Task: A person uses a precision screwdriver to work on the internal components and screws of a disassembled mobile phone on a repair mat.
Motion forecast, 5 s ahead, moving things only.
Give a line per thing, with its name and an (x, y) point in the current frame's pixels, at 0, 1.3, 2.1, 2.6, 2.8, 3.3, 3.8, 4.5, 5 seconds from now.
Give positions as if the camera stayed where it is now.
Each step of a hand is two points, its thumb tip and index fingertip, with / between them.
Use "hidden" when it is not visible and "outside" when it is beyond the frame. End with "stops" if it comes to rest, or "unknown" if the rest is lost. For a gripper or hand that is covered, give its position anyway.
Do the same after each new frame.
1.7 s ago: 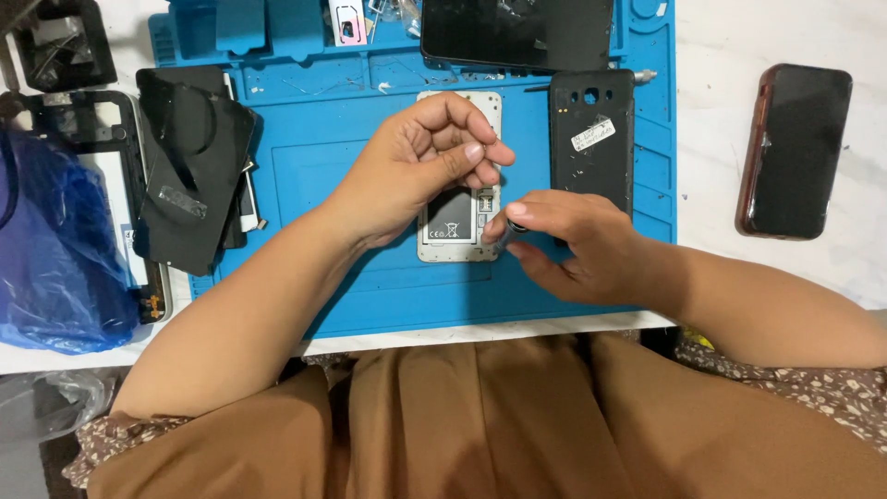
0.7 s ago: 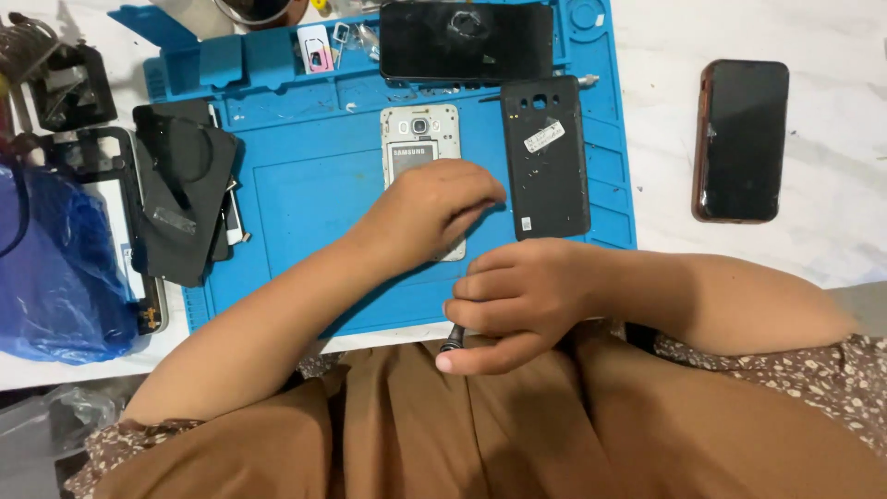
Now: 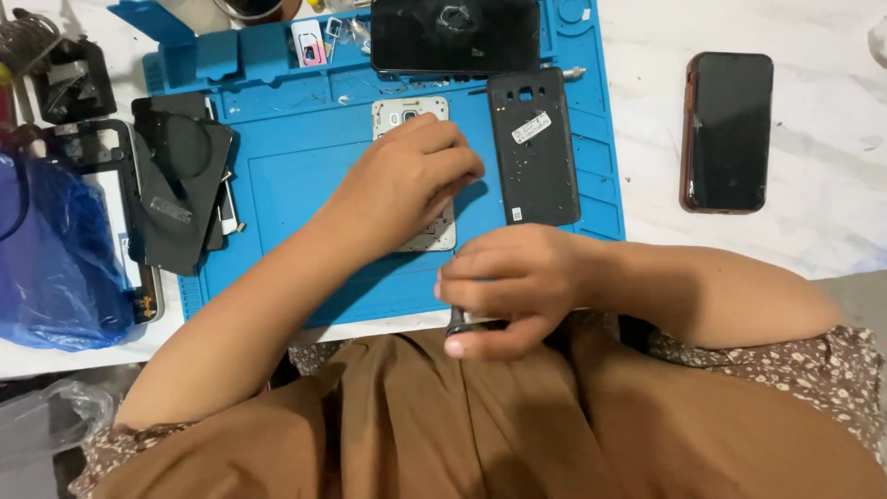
precision screwdriver: (457, 308) (481, 151) (456, 154) (449, 160) (435, 163) (433, 169) (439, 171) (438, 169) (440, 157)
left hand: (472, 168)/(470, 174) (439, 246)/(428, 256) (366, 144)/(376, 127) (354, 127)/(369, 130) (358, 127)/(372, 123) (363, 138)/(382, 106) (364, 119)/(366, 121) (406, 156)/(402, 146) (441, 180)/(440, 171)
right hand: (455, 346)/(444, 302) (467, 161)/(499, 121) (449, 167)/(468, 131) (444, 171)/(452, 144) (445, 171)/(433, 147) (436, 184)/(436, 154) (443, 168)/(436, 155) (437, 175)/(439, 152) (453, 160)/(454, 139)

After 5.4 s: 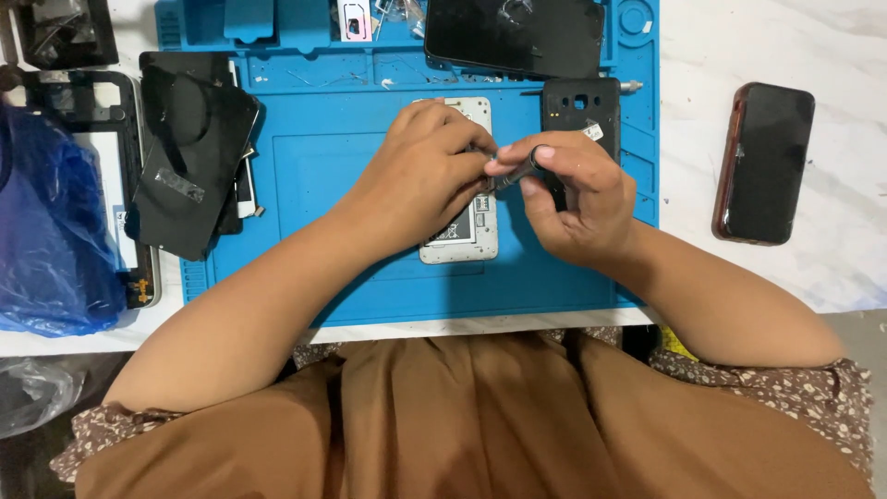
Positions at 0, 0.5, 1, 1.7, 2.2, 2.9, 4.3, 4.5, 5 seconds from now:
precision screwdriver: (517, 171) (520, 168) (516, 172) (533, 170) (517, 227) stops
left hand: (494, 179)/(489, 173) (488, 182)/(485, 183) (490, 184)/(485, 184) (496, 181)/(488, 183) (497, 165)/(490, 176) (500, 179)/(488, 193) stops
right hand: (526, 174)/(539, 158) (512, 174)/(535, 155) (504, 193)/(530, 155) (532, 173)/(551, 152) (509, 243)/(506, 231) (512, 246)/(515, 236) stops

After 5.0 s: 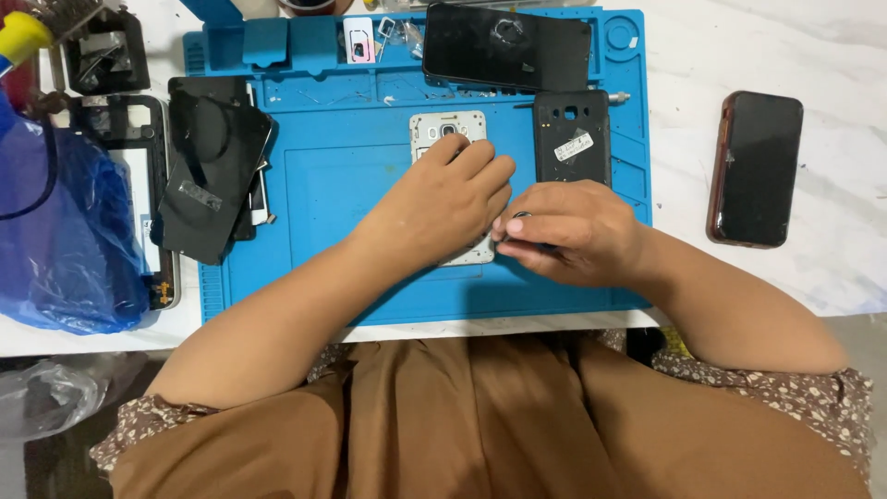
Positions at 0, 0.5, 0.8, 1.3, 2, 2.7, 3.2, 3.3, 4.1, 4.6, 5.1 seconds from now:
precision screwdriver: (510, 229) (507, 228) (505, 231) (501, 233) (497, 237) (492, 240) (490, 235) (493, 234) (490, 232) (499, 233) (570, 193)
left hand: (493, 192)/(484, 194) (486, 187)/(482, 182) (497, 174)/(488, 172) (478, 166)/(478, 177) (478, 170)/(472, 179) (481, 186)/(465, 189) (481, 215)/(472, 224) (484, 220)/(470, 227) (480, 243)/(471, 237) (488, 248)/(478, 242) (482, 228)/(476, 247)
right hand: (501, 247)/(503, 232) (497, 247)/(502, 228) (496, 245)/(505, 224) (496, 247)/(505, 226) (495, 249)/(495, 238) (489, 251)/(486, 245) (494, 244)/(482, 226) (493, 240)/(477, 217) (496, 239)/(484, 224) (506, 237)/(496, 222) (572, 209)/(622, 177)

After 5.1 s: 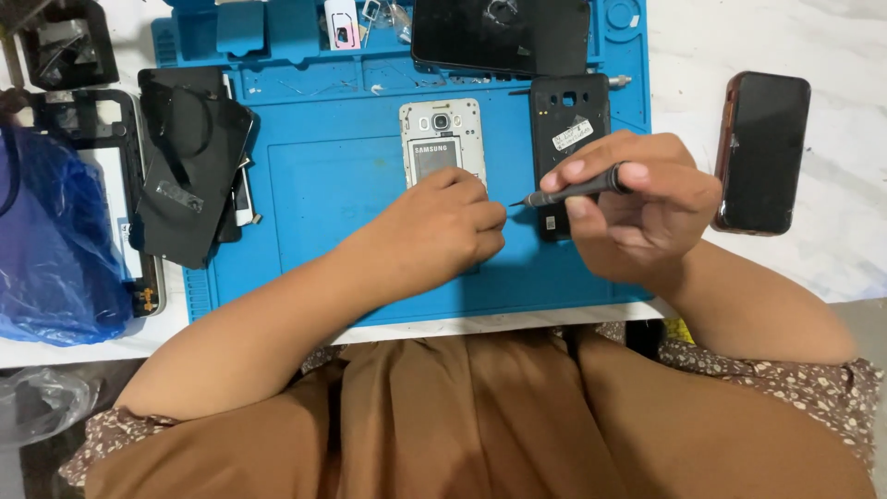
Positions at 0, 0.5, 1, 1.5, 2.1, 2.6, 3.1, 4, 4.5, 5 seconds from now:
opened white Samsung phone: (443, 179) (444, 180) (442, 182) (443, 180) (445, 183) (453, 237) stops
precision screwdriver: (571, 190) (587, 125) (583, 125) (549, 147) (538, 138) (532, 144) (516, 145) (498, 137) stops
left hand: (478, 223)/(472, 243) (489, 228)/(481, 248) (484, 229)/(477, 267) (490, 241)/(476, 272) (415, 111)/(414, 112) (437, 142)/(427, 144) stops
right hand: (573, 205)/(628, 173) (581, 132)/(639, 100) (572, 130)/(637, 97) (547, 154)/(598, 120) (540, 142)/(588, 118) (531, 153)/(572, 125) (505, 150)/(542, 123) (481, 154)/(502, 120) (493, 142)/(507, 120) (503, 149)/(503, 108)

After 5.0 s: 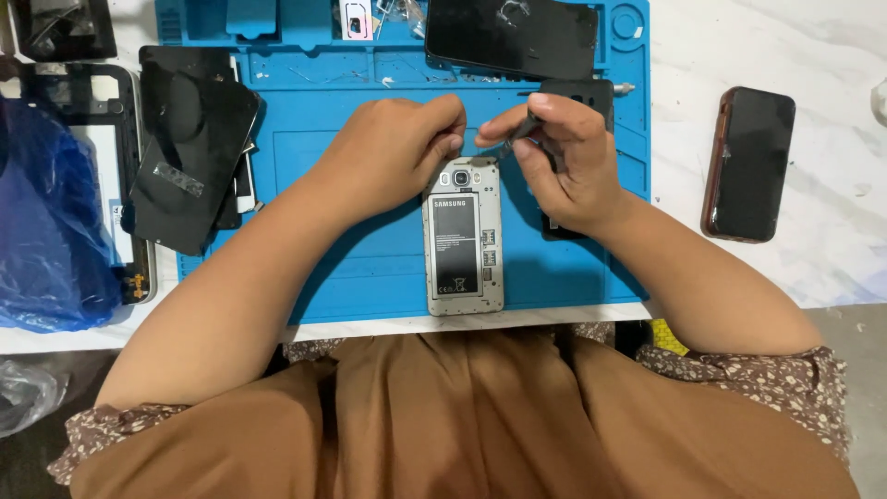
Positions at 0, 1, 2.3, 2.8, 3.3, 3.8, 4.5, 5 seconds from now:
left hand: (452, 140)/(448, 141) (455, 146)/(454, 149) (452, 147)/(453, 151) (453, 148)/(454, 153) (455, 152)/(454, 154) (460, 161)/(457, 162) stops
right hand: (522, 147)/(531, 105) (525, 135)/(546, 93) (530, 136)/(566, 93) (515, 142)/(549, 103) (506, 154)/(535, 123) (530, 142)/(545, 115) (521, 149)/(540, 122) (520, 146)/(545, 109)

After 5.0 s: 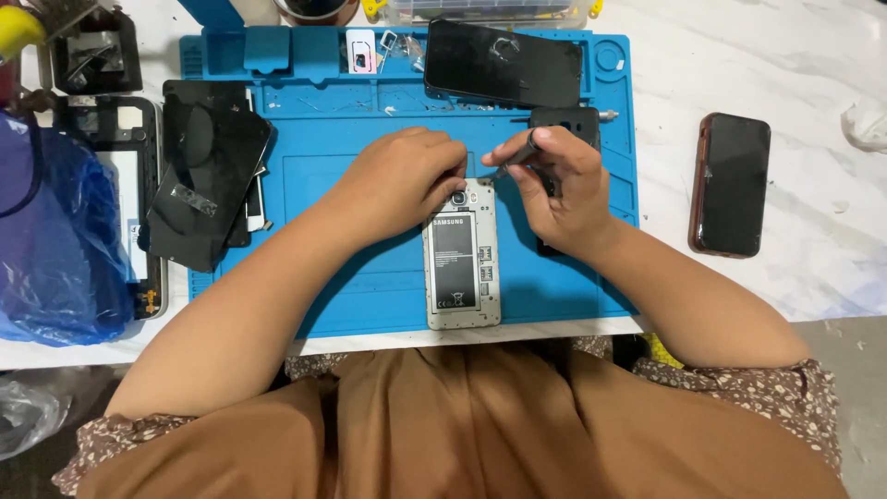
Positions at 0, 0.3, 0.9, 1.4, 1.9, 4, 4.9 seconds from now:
precision screwdriver: (518, 157) (528, 153) (501, 274) (499, 300) (497, 299) hidden (656, 124)
left hand: (456, 182)/(454, 181) (455, 181)/(455, 181) (451, 180)/(443, 181) (451, 181)/(442, 178) (452, 182)/(443, 178) (475, 292)/(506, 198) (452, 188)/(460, 109)
right hand: (512, 165)/(533, 132) (520, 162)/(549, 126) (499, 300)/(505, 257) (501, 330)/(500, 291) (504, 327)/(499, 288) (636, 79)/(639, 96) (518, 187)/(477, 157)

